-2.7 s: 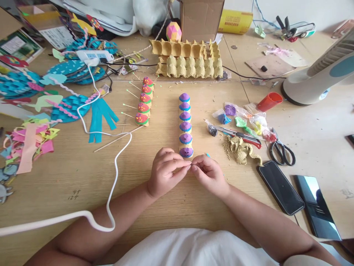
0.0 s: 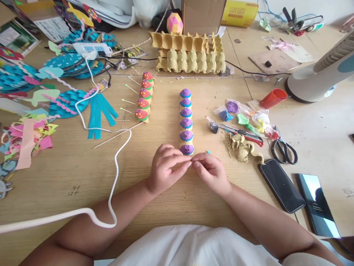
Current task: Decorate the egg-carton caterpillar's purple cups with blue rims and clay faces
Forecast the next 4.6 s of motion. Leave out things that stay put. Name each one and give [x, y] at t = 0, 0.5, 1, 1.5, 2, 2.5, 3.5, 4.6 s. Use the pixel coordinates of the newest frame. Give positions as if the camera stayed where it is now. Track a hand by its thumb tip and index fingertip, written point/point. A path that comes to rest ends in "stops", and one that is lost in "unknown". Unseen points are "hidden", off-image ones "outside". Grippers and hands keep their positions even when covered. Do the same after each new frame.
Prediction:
right hand: [194, 162]/[191, 163] [193, 163]/[191, 162] [192, 163]/[190, 161] [193, 160]/[189, 161] [193, 161]/[188, 163] [194, 160]/[189, 163] [196, 155]/[197, 158] [199, 152]/[196, 151]

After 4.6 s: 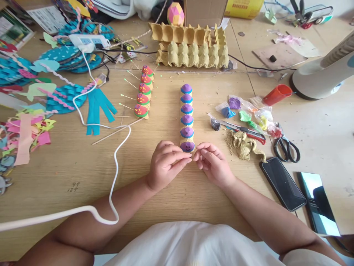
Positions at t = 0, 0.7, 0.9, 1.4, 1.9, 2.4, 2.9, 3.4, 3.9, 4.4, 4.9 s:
tiny piece of black clay: hidden hidden hidden hidden [202, 143] [188, 134] stops
wooden toothpick: [194, 153] [193, 155] hidden hidden hidden hidden hidden hidden [193, 134] stops
left hand: [190, 157]/[190, 157] [188, 156]/[190, 156] [189, 157]/[191, 156] [190, 158]/[194, 157] [181, 145]/[186, 137] [179, 144]/[185, 127] stops
right hand: [201, 149]/[197, 148] [197, 152]/[195, 157] [194, 156]/[191, 157] [192, 157]/[191, 160] [202, 141]/[202, 146] [188, 133]/[191, 136] [186, 133]/[189, 134] [186, 131]/[191, 133] [192, 134]/[193, 135] stops

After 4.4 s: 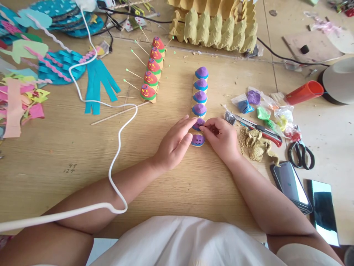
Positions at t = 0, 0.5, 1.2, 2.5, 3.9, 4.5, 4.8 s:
left hand: [191, 135]/[200, 118] [190, 135]/[199, 118] [188, 133]/[196, 123] [189, 135]/[195, 123] [195, 146]/[199, 136] [197, 147]/[197, 143] [186, 141]/[193, 137]
right hand: [200, 127]/[203, 128] [201, 126]/[204, 127] [214, 122]/[208, 123] [217, 124]/[216, 120] [214, 135]/[210, 144] [199, 151]/[198, 148] [213, 131]/[213, 138]

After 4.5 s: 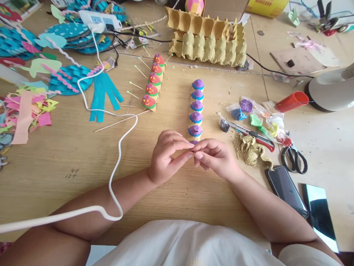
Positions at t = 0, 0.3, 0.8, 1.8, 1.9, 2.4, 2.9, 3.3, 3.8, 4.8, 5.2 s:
left hand: [193, 152]/[193, 148] [183, 146]/[189, 142] [182, 143]/[188, 139] [188, 150]/[193, 145] [193, 154]/[195, 146] [196, 153]/[197, 152] [193, 152]/[196, 149] [191, 152]/[196, 146] [192, 151]/[193, 152] [188, 150]/[192, 145] [188, 149]/[191, 145]
right hand: [195, 155]/[194, 152] [207, 137]/[208, 143] [208, 134]/[206, 142] [201, 142]/[199, 157] [202, 142]/[198, 157] [197, 151]/[198, 165] [196, 151]/[195, 151] [204, 141]/[203, 156] [197, 150]/[194, 157] [202, 145]/[199, 151] [203, 146]/[198, 150]

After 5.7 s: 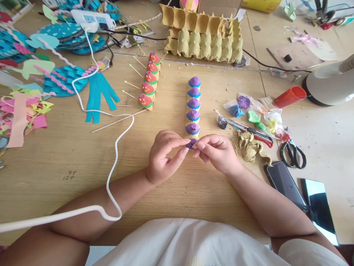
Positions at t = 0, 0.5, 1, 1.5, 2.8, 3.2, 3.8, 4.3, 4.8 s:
left hand: [186, 148]/[189, 143] [186, 150]/[191, 145] [186, 152]/[195, 143] [187, 154]/[198, 142] [188, 149]/[192, 144] [189, 148]/[192, 147] [185, 146]/[190, 141] [185, 145]/[189, 140] [188, 149]/[193, 142]
right hand: [197, 143]/[194, 147] [195, 144]/[193, 145] [198, 139]/[194, 146] [195, 141]/[193, 149] [193, 147]/[190, 153] [192, 149]/[188, 153] [197, 144]/[196, 153] [195, 145]/[191, 142] [195, 146]/[191, 157]

